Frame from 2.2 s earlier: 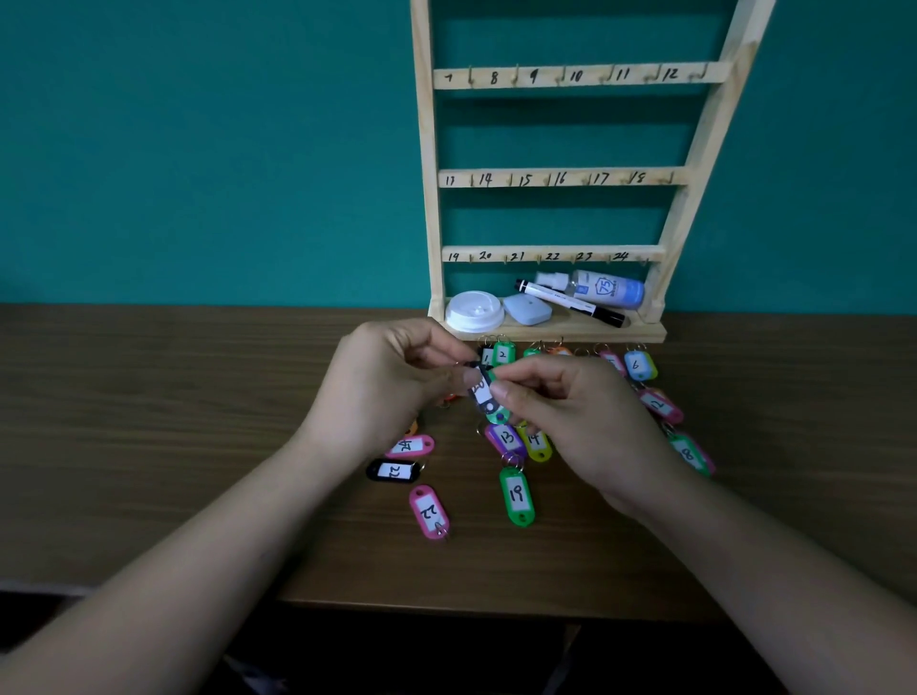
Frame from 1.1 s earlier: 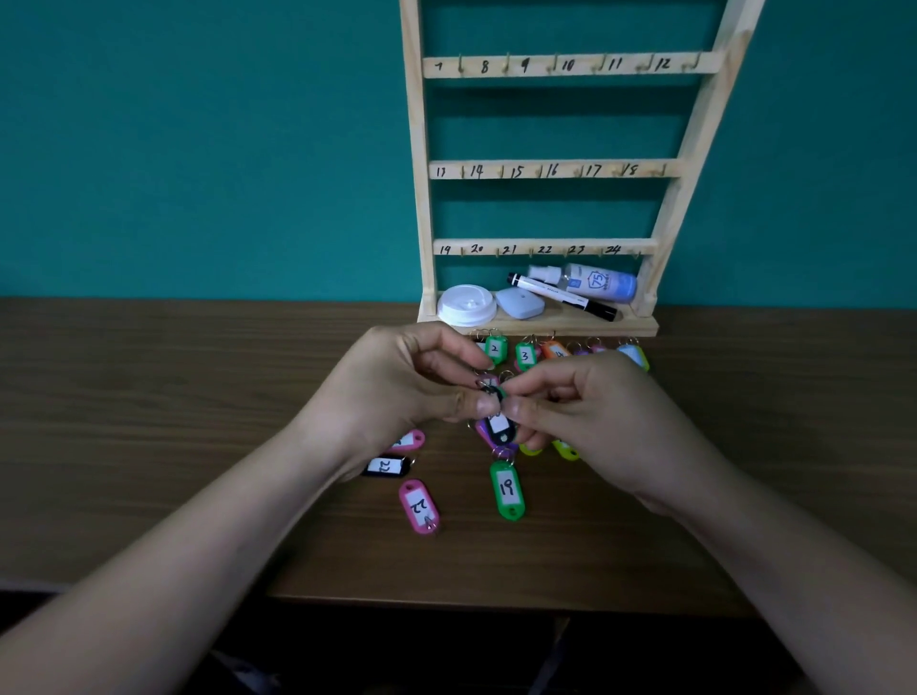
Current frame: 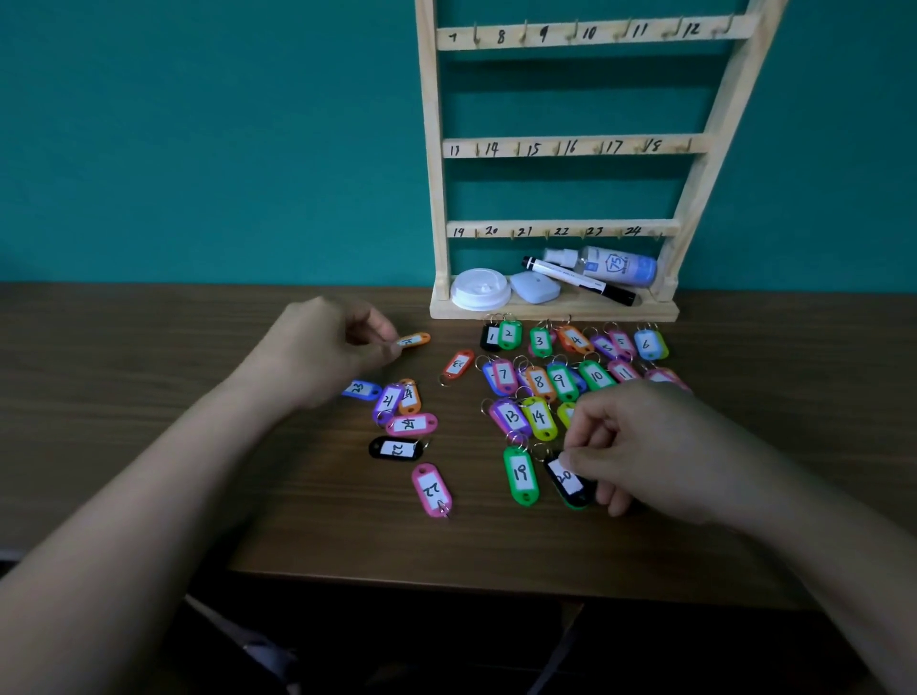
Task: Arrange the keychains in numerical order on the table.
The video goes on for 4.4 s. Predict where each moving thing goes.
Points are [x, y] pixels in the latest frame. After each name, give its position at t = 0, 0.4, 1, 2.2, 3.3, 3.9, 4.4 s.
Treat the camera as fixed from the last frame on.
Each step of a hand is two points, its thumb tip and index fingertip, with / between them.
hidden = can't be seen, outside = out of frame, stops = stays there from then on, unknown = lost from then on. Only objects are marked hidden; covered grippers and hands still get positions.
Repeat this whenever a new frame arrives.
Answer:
purple number 21 keychain: [388, 403] [388, 403] [388, 403] [371, 405] [437, 360] [480, 361] [491, 367]
left hand: [396, 349]/[395, 345] [379, 368]/[389, 360] [368, 364]/[373, 360] [385, 386]/[378, 375] [435, 365]/[429, 362] [417, 349]/[421, 345] [405, 340]/[389, 339]
right hand: [563, 451]/[572, 461] [506, 435]/[524, 443] [412, 427]/[427, 425] [445, 374]/[440, 371] [440, 371]/[450, 391] [485, 357]/[490, 360] [499, 357]/[501, 362]

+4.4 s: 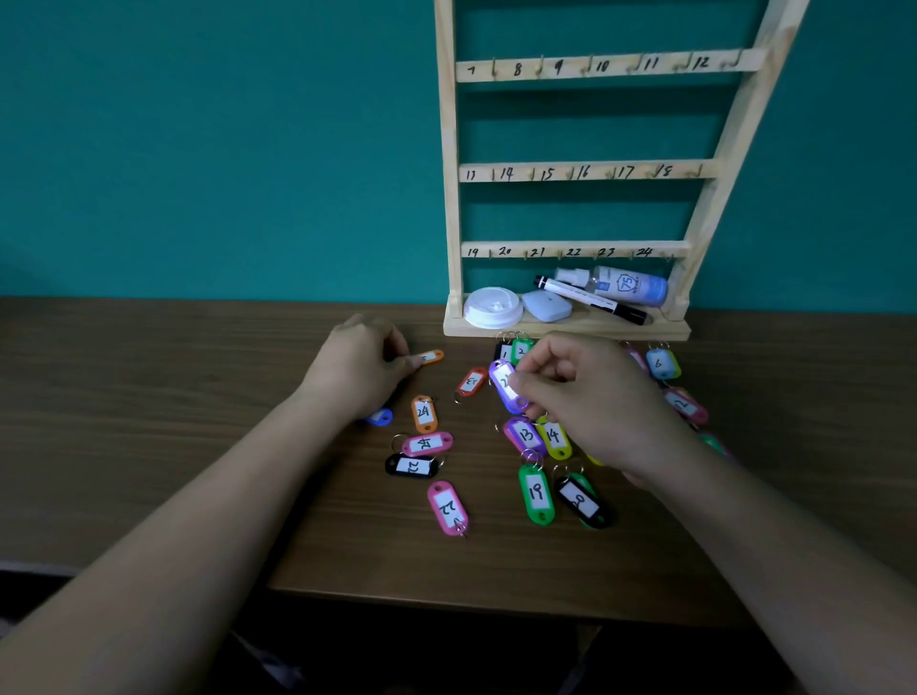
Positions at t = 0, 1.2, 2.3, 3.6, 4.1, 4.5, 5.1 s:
orange number 21 keychain: [426, 358] [441, 367] [511, 382] [628, 493] [629, 494] stops
left hand: [420, 358]/[404, 357] [430, 366]/[427, 360] [500, 365]/[483, 340] [388, 386]/[393, 374] [364, 413]/[370, 398] [377, 418]/[367, 401] [407, 439]/[409, 424]
right hand: [515, 376]/[517, 381] [525, 374]/[529, 378] [523, 389]/[519, 374] [624, 479]/[626, 476] [624, 474]/[630, 475] [611, 466]/[625, 472] [514, 458]/[535, 469]

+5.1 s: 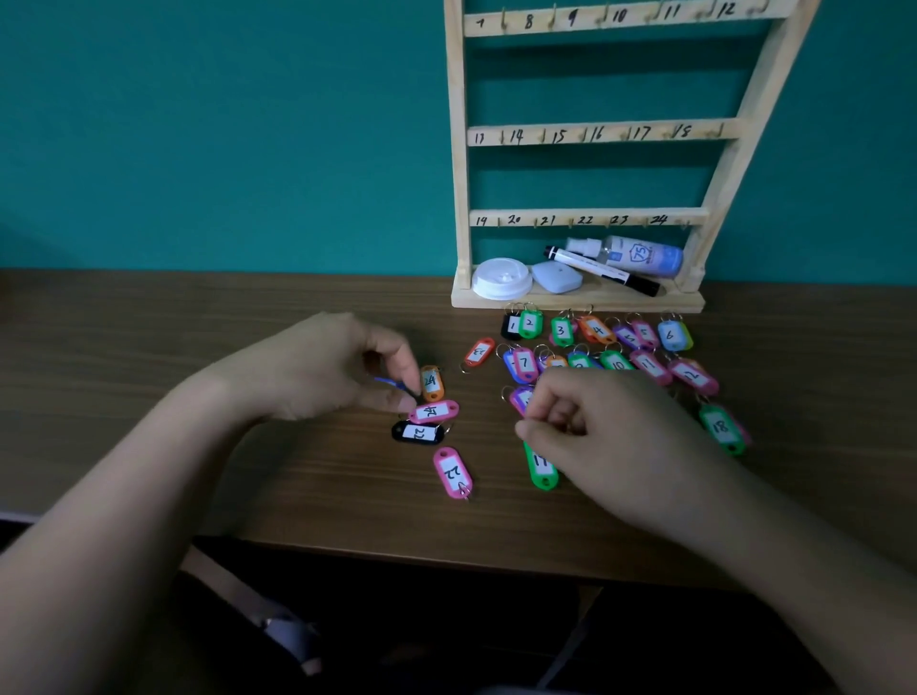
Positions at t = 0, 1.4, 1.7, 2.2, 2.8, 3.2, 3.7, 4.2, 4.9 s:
black number 22 keychain: [418, 431] [418, 439] [429, 413] [489, 393] [526, 386] [527, 412] [535, 395] [574, 395] [684, 468]
pink number 22 keychain: [453, 473] [460, 444] [493, 408] [510, 409] [538, 404] [536, 424] [546, 420] hidden hidden
left hand: [413, 406]/[416, 391] [410, 448]/[425, 410] [423, 422]/[430, 409] [491, 381]/[486, 385] [521, 383]/[514, 390] [524, 403]/[515, 409] [528, 381]/[523, 396] [552, 374]/[546, 385] [460, 368]/[455, 365]
right hand: [519, 425]/[540, 435] [471, 449]/[484, 444] [498, 412]/[508, 413] [517, 396]/[518, 411] [547, 394]/[548, 408] [542, 406]/[545, 410] [550, 370]/[555, 399] [582, 375]/[582, 392] [666, 443]/[690, 462]

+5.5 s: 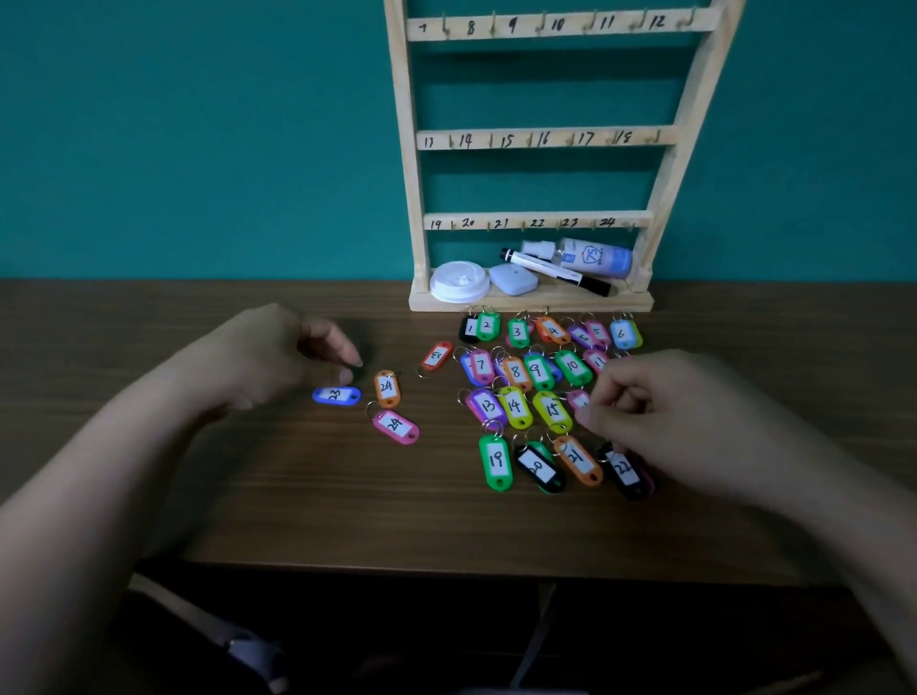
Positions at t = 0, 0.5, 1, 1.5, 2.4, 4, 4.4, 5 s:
blue number 23 keychain: [337, 396] [339, 399] [345, 385] [370, 374] [400, 339] [608, 402] [669, 465] [667, 479]
red number 23 keychain: [437, 355] [437, 355] [437, 355] [434, 352] [426, 336] hidden hidden hidden
left hand: [348, 381]/[355, 367] [326, 399]/[336, 383] [345, 387]/[345, 376] [366, 378]/[383, 370] [398, 346]/[399, 333] [430, 392]/[422, 369] unknown
right hand: [574, 409]/[592, 423] [433, 429]/[452, 436] [446, 364]/[450, 367] [431, 349]/[415, 343] [420, 324]/[420, 319] [604, 397]/[606, 385] [661, 455]/[670, 447] [617, 422]/[629, 429]

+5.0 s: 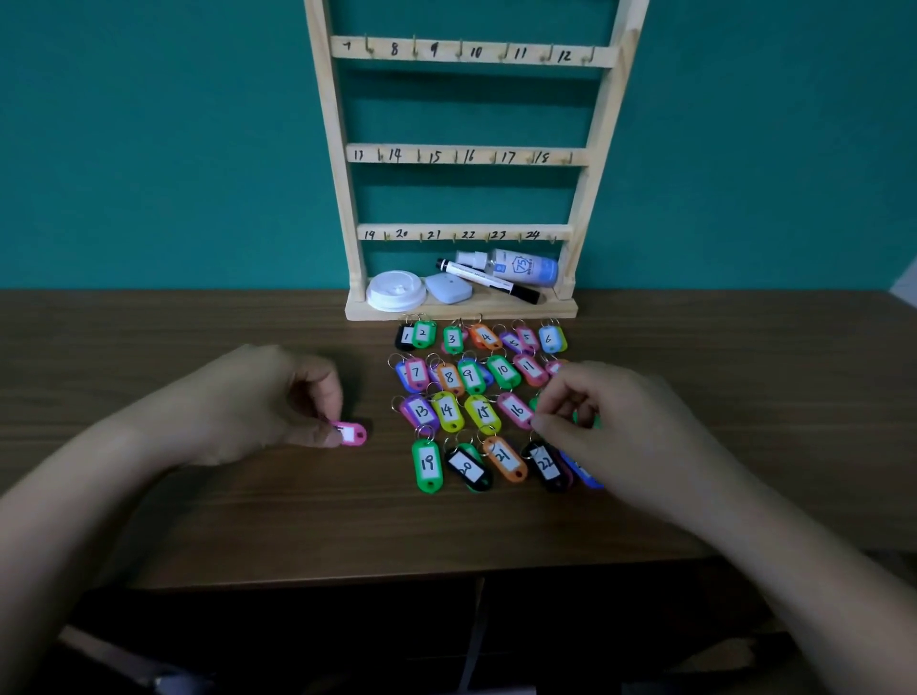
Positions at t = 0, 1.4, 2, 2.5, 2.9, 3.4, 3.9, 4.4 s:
pink number 24 keychain: [344, 433] [422, 409] [420, 409] [425, 404] [423, 403] [432, 394] [429, 380] [430, 373]
orange number 24 keychain: [316, 402] [316, 402] [318, 401] [287, 405] [278, 411] [390, 388] [416, 386] [427, 394]
left hand: [344, 444]/[335, 426] [317, 388]/[322, 363] [321, 390]/[314, 383] [311, 385]/[287, 380] [301, 403]/[289, 390] [395, 367]/[386, 367] [408, 371]/[401, 366] [414, 379]/[416, 384]
right hand: [538, 420]/[548, 426] [427, 405]/[436, 411] [425, 408]/[430, 406] [429, 406]/[431, 401] [429, 406]/[431, 401] [439, 397]/[442, 388] [434, 390]/[435, 377] [438, 389]/[436, 380]

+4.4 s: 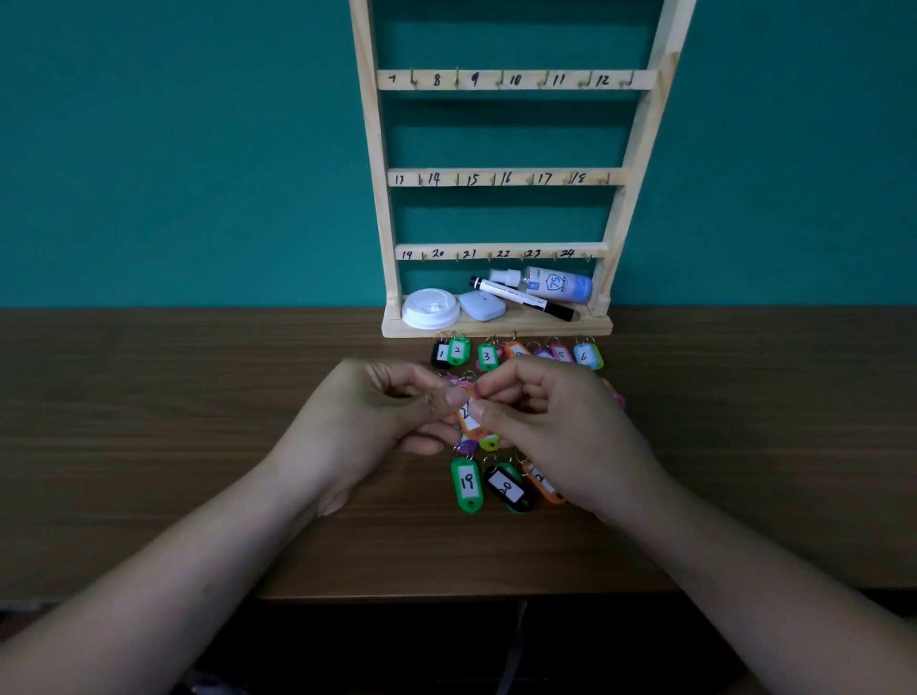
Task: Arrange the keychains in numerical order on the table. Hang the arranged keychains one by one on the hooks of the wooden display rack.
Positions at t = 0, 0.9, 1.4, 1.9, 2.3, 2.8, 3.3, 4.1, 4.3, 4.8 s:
orange number 24 keychain: [470, 414] [662, 480] [675, 492] [675, 494] hidden hidden hidden hidden hidden hidden
black number 1 keychain pair: [440, 353] [440, 353] [440, 353] [440, 353] [444, 356] [450, 361] [443, 347] [419, 319] [394, 294] [413, 140]
left hand: [457, 399]/[457, 403] [441, 384]/[440, 376] [427, 365]/[434, 372] [440, 343]/[420, 351] [455, 357]/[428, 356] [453, 361]/[428, 356] [448, 362]/[434, 356] [421, 294]/[432, 302] [392, 255]/[406, 279] [410, 108]/[416, 120]
right hand: [479, 408]/[477, 400] [658, 477]/[656, 464] [657, 463]/[676, 469] [561, 388]/[559, 391] [510, 366]/[506, 374] [507, 345]/[502, 350] [493, 336]/[487, 341] [435, 291]/[426, 293] [408, 264]/[409, 271] [437, 106]/[431, 119]

